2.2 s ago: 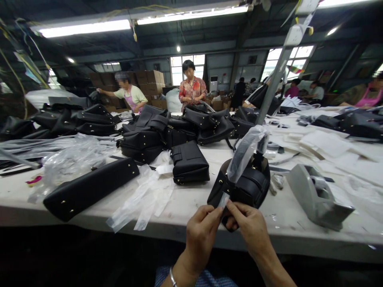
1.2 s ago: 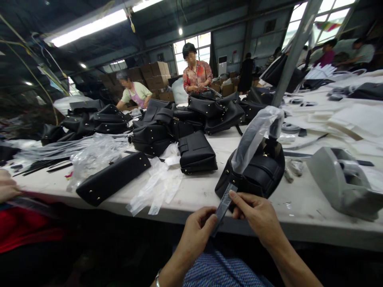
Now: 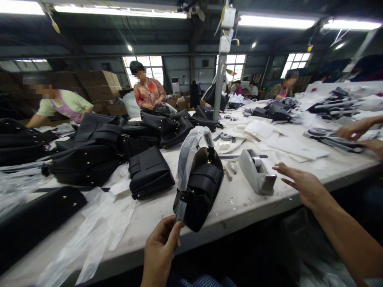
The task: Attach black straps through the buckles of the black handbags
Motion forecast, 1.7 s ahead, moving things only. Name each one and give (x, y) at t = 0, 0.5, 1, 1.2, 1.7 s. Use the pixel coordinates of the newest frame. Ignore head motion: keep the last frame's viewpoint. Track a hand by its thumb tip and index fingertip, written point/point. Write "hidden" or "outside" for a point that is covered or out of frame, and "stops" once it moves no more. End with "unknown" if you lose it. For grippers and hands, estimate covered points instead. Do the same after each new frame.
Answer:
black handbag with plastic-wrapped handle: (200, 190) (199, 189) (198, 181) (196, 181) (195, 182)
left hand: (183, 221)/(180, 219) (182, 222)/(180, 220) (179, 223)/(180, 222) (177, 224)/(178, 223) (176, 227)/(183, 239)
right hand: (277, 165)/(272, 170) (260, 199)/(260, 198) (177, 212)/(181, 226) (178, 214)/(183, 229) (177, 220)/(175, 221)

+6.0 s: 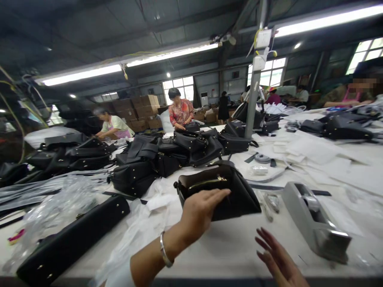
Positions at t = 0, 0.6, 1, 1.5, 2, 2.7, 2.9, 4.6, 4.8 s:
black handbag with gold buckle and zipper: (220, 191) (227, 225) (211, 213) (213, 214) (219, 221) (221, 214) (222, 215) (229, 218) (229, 218)
black strap in clear plastic sleeve: hidden hidden hidden hidden hidden (249, 175) (255, 142) (247, 279) (252, 274)
left hand: (214, 204)/(230, 193) (226, 242)/(234, 246) (197, 202)/(210, 201) (209, 199)/(202, 186) (207, 201)/(218, 189) (208, 193)/(213, 186) (220, 188)/(224, 180) outside outside
right hand: (265, 250)/(259, 232) (258, 262)/(255, 232) (247, 249)/(240, 232) (229, 256)/(228, 230) (265, 220)/(257, 227) (254, 173)/(255, 169) (256, 148)/(257, 149) (266, 232)/(262, 228) (264, 236)/(258, 231)

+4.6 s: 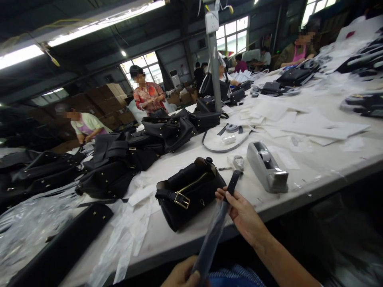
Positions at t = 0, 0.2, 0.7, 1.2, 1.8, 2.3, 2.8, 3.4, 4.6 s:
black strap in clear plastic sleeve: (214, 231) (217, 226) (217, 230) (170, 208) (171, 222) (188, 224) (203, 251) (204, 240) (206, 253)
left hand: (204, 271)/(211, 275) (213, 243)/(220, 252) (217, 251)/(225, 258) (179, 229)/(190, 229) (167, 221)/(173, 235) (186, 222)/(183, 231) (204, 254)/(209, 254) (187, 249)/(201, 240) (208, 254)/(211, 264)
right hand: (226, 191)/(225, 189) (224, 195)/(222, 193) (223, 193)/(216, 193) (199, 226)/(186, 194) (201, 222)/(207, 234) (230, 224)/(226, 228) (240, 233)/(238, 235) (251, 238)/(247, 240) (210, 232)/(207, 231)

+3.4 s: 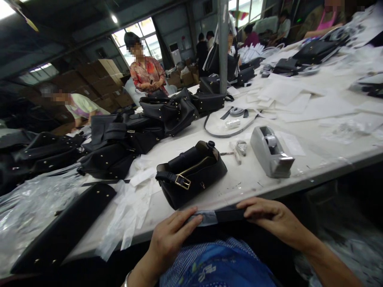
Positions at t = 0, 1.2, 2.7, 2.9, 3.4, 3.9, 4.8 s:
black handbag with gold buckle and zipper: (191, 175) (191, 175) (203, 193) stops
black strap in clear plastic sleeve: (203, 219) (205, 231) (163, 197) (160, 199) (163, 202) (165, 204) (167, 210)
left hand: (187, 227)/(201, 219) (208, 232)/(210, 240) (210, 159)/(198, 169) (208, 166)/(199, 174) (212, 170)/(203, 177) (215, 172)/(204, 178) (212, 175)/(205, 179)
right hand: (250, 219)/(246, 220) (210, 213)/(206, 212) (214, 172)/(216, 167) (213, 174)/(215, 168) (213, 177)/(216, 171) (213, 177)/(215, 172) (210, 178)/(213, 172)

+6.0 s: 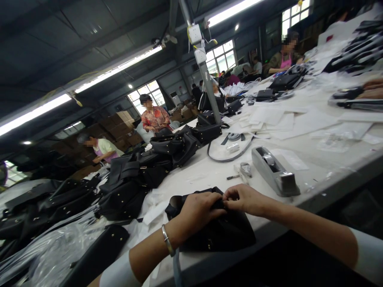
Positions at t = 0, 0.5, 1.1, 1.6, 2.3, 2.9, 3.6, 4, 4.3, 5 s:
black strap in clear plastic sleeve: (177, 265) (176, 267) (177, 265) (177, 267) (182, 272) (191, 259) (195, 255) (204, 261) (206, 261) (209, 261)
left hand: (225, 215)/(221, 204) (222, 214)/(220, 205) (222, 215)/(220, 205) (223, 216)/(220, 206) (224, 215)/(220, 204) (225, 210)/(217, 208) (224, 210)/(216, 209) (222, 211)/(219, 208) (222, 213)/(218, 209) (222, 214)/(219, 211)
right hand: (225, 206)/(225, 208) (244, 212)/(248, 217) (258, 216)/(257, 218) (262, 218)/(261, 220) (229, 213)/(230, 210) (227, 213)/(224, 213) (226, 211)/(227, 213) (226, 212)/(227, 211) (227, 214)/(227, 214) (227, 215)/(227, 215)

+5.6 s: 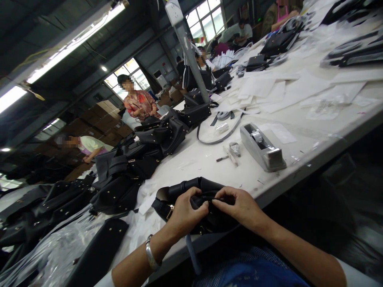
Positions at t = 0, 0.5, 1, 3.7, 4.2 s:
black handbag with gold buckle and zipper: (197, 208) (196, 209) (185, 214) (186, 217) (170, 232)
black strap in clear plastic sleeve: (191, 251) (192, 251) (185, 231) hidden hidden
left hand: (206, 203)/(204, 198) (208, 203)/(207, 197) (174, 236)/(178, 235) (166, 229)/(179, 223) (128, 202)/(134, 187)
right hand: (213, 201)/(215, 202) (213, 202)/(217, 204) (212, 209)/(202, 199) unknown

